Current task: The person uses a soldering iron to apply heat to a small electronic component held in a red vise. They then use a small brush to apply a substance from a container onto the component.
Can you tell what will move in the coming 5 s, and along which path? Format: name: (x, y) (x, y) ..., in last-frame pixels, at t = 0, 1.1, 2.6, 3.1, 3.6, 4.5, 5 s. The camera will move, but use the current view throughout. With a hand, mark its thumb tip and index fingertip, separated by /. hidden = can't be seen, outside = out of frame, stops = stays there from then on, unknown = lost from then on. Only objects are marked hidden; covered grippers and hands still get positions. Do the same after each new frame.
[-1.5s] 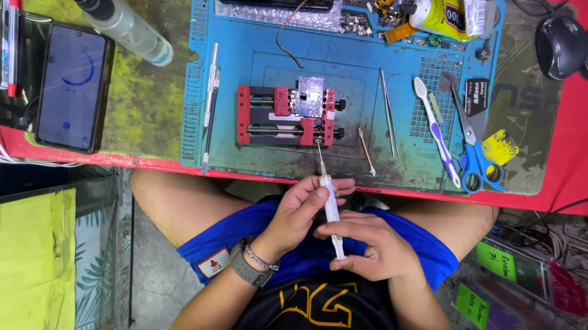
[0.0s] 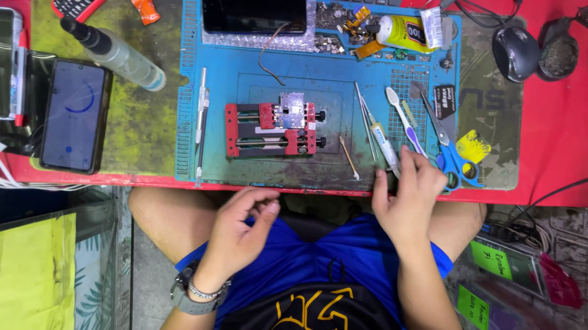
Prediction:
copper desoldering wick strip: (261, 53) (269, 42) (276, 212) (279, 198) (260, 212) (328, 186) (341, 176)
blue-handled scissors: (447, 147) (447, 147) (447, 147) (447, 147) (447, 147) (454, 166) (500, 177)
left hand: (275, 206)/(279, 197) (270, 45)/(262, 50) (281, 206)/(280, 202) (280, 217)/(279, 200) (252, 195)/(253, 209) (319, 191)/(320, 179) (328, 182)/(331, 171)
right hand: (382, 173)/(404, 147) (347, 205)/(351, 196) unknown

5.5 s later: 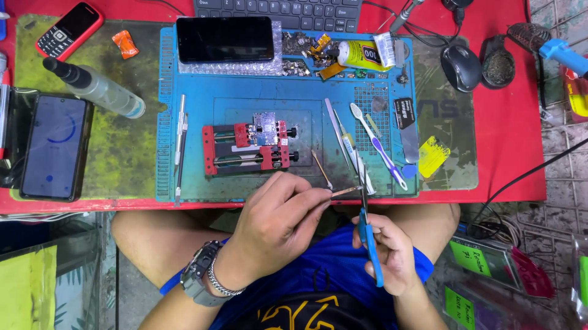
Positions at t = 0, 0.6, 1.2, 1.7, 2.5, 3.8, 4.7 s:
copper desoldering wick strip: (334, 194) (339, 195) (356, 184) (350, 168) (264, 183) (269, 178) (268, 178)
blue-handled scissors: (364, 217) (362, 220) (379, 211) (439, 178) (443, 147) stops
blue-handled soldering iron: (559, 51) (559, 51) (559, 51) (559, 51) (576, 39) (569, 81) (381, 201)
left hand: (326, 201)/(327, 192) (331, 202)/(332, 193) (351, 189)/(354, 183) (345, 172)/(350, 168) (262, 189)/(261, 182) stops
right hand: (366, 266)/(357, 220) (363, 266)/(357, 224) (378, 259)/(369, 220) (427, 206)/(449, 185) outside/(580, 74) outside (387, 213)/(395, 199)

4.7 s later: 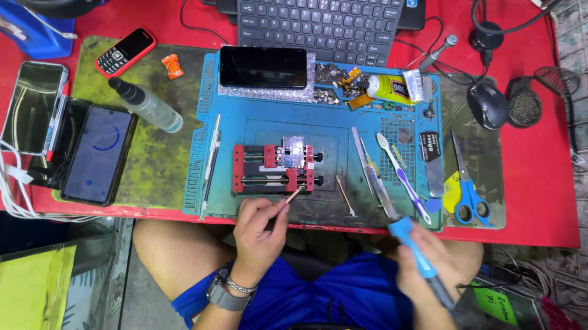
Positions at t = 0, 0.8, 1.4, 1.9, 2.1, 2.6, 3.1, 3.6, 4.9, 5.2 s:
blue-handled soldering iron: (405, 234) (322, 211) (314, 204) (304, 201) (305, 200) (304, 200) (309, 213) (311, 212) (315, 212) (317, 207)
right hand: (405, 246)/(414, 232) (358, 254)/(367, 239) (345, 253)/(354, 242) (342, 252)/(350, 240) (341, 251)/(350, 240) (341, 252)/(348, 240) (330, 257)/(336, 250) (331, 257)/(338, 249) stops

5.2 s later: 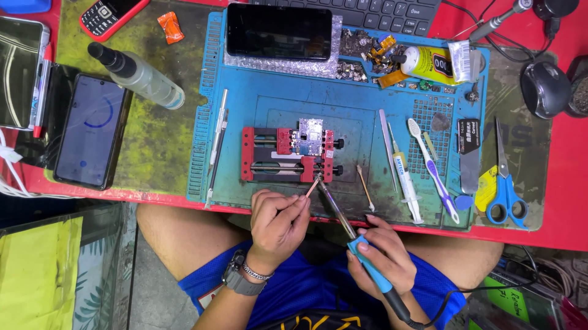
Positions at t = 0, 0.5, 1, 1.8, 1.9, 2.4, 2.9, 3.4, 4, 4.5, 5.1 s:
blue-handled soldering iron: (361, 250) (359, 251) (362, 250) (370, 246) (371, 246) (368, 251) (363, 251) (355, 254) (353, 257) (351, 257) (331, 262)
right hand: (349, 254)/(358, 247) (346, 255)/(356, 250) (350, 252)/(359, 246) (358, 248)/(369, 241) (361, 248)/(372, 240) (357, 255)/(366, 246) (351, 254)/(361, 248) (343, 259)/(351, 251) (342, 261)/(348, 254) (339, 261)/(345, 255) (318, 261)/(317, 258)

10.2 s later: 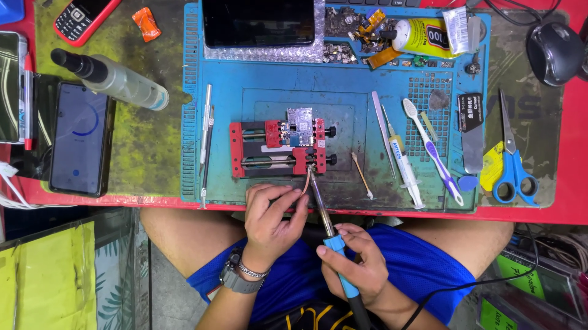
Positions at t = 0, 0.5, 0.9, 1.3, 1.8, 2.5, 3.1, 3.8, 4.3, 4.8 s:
copper desoldering wick strip: (306, 186) (306, 186) (307, 185) (305, 186) (306, 186) (307, 186) (308, 190) (307, 195) (296, 194) (300, 185)
blue-handled soldering iron: (336, 248) (337, 248) (336, 248) (333, 249) (336, 250) (335, 250) (345, 255) (364, 260) (356, 259) (356, 259)
left hand: (306, 196)/(300, 192) (306, 196)/(300, 193) (305, 195)/(300, 192) (304, 194)/(300, 193) (304, 195)/(298, 193) (304, 194)/(299, 193) (303, 196)/(298, 194) (300, 202)/(297, 196) (279, 206)/(288, 199) (292, 198)/(292, 194)
right hand: (322, 249)/(322, 248) (324, 250)/(324, 249) (322, 250)/(321, 249) (319, 252)/(318, 249) (321, 252)/(321, 250) (321, 250)/(320, 250) (330, 257)/(332, 256) (349, 263)/(370, 251) (345, 265)/(365, 251) (343, 262)/(363, 251)

